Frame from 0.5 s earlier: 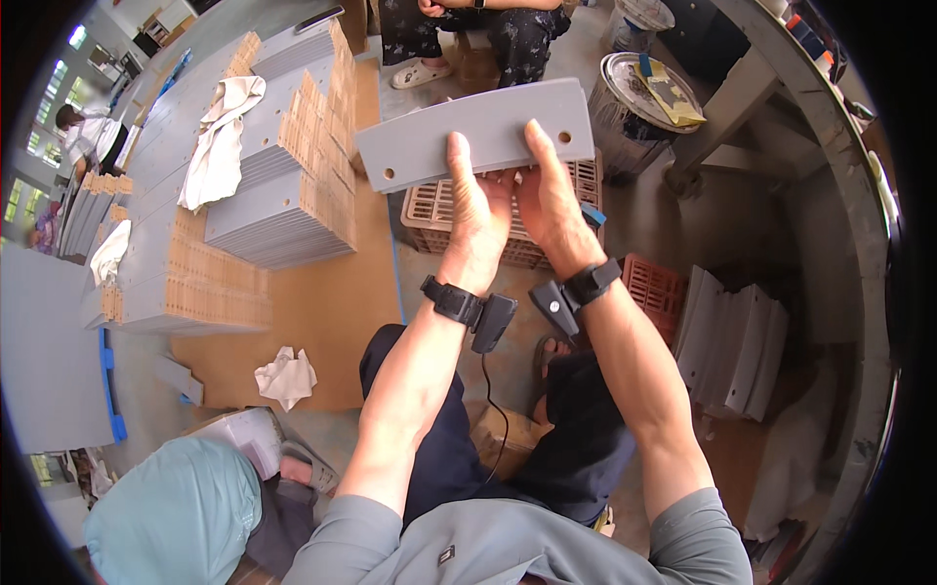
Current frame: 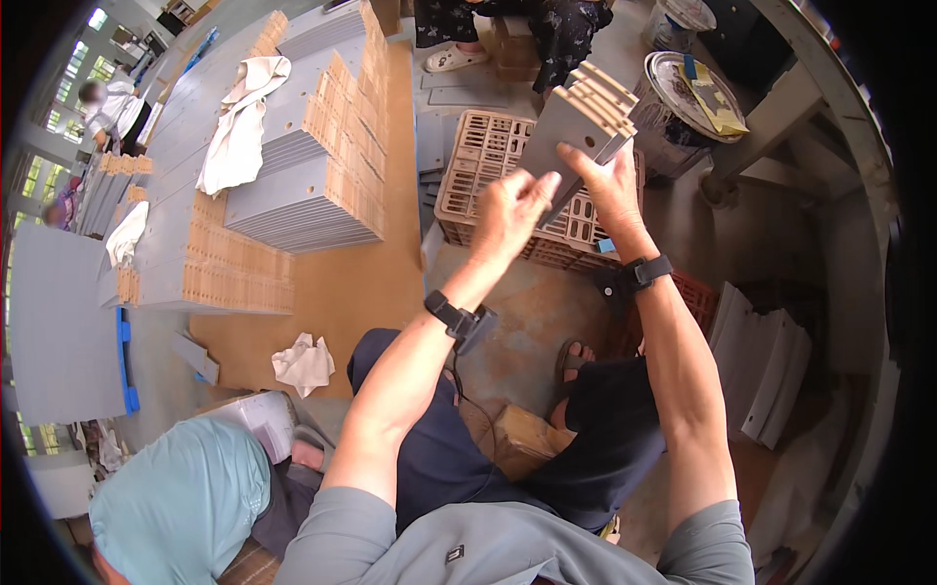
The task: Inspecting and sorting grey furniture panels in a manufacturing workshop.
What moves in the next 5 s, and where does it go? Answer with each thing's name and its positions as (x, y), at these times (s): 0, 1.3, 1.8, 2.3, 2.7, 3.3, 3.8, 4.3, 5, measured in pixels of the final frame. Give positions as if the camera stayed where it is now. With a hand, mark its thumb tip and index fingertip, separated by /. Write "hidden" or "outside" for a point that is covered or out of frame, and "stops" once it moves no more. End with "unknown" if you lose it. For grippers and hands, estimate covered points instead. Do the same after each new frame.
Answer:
stack of grey panels: (575, 139) (537, 148) (490, 223) (409, 333) (407, 342) (393, 344) (393, 350) stops
grey panel with two holes: hidden hidden hidden hidden hidden hidden (381, 358) (422, 365) (527, 271)
left hand: (560, 190)/(549, 207) (528, 194)/(510, 123) (498, 210)/(477, 176) (393, 320)/(390, 311) (401, 328)/(389, 331) (417, 343)/(363, 341) (410, 347)/(356, 340) (444, 311)/(460, 290) (465, 278)/(453, 248)
right hand: (567, 150)/(590, 119) (523, 185)/(552, 135) (497, 189)/(485, 196) (394, 314)/(410, 312) (404, 354)/(420, 317) (419, 372)/(417, 347) (425, 381)/(434, 349) (449, 373)/(465, 311) (537, 289)/(574, 256)

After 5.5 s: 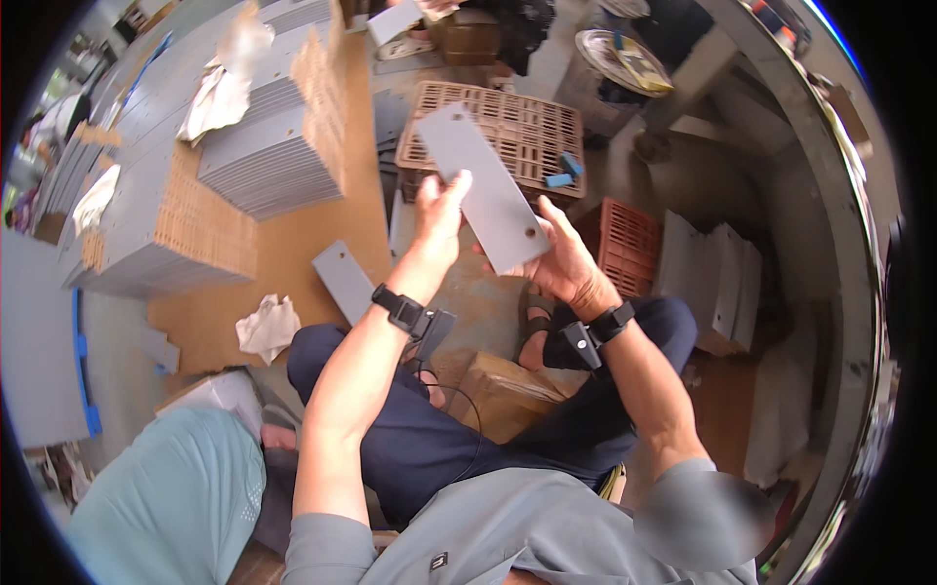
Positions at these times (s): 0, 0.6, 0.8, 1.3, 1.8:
grey panel with two holes: (482, 187) (683, 247) (700, 278) (686, 274) (686, 274)
grey panel with two holes: hidden hidden hidden (364, 279) (347, 256)
left hand: (465, 173)/(461, 170) (473, 202)/(469, 194) (419, 220)/(408, 209) (404, 288)/(349, 276) (373, 264)/(325, 266)
right hand: (544, 195)/(492, 211) (643, 287)/(636, 279) (662, 307)/(655, 301) (656, 323)/(644, 316) (608, 252)/(593, 242)

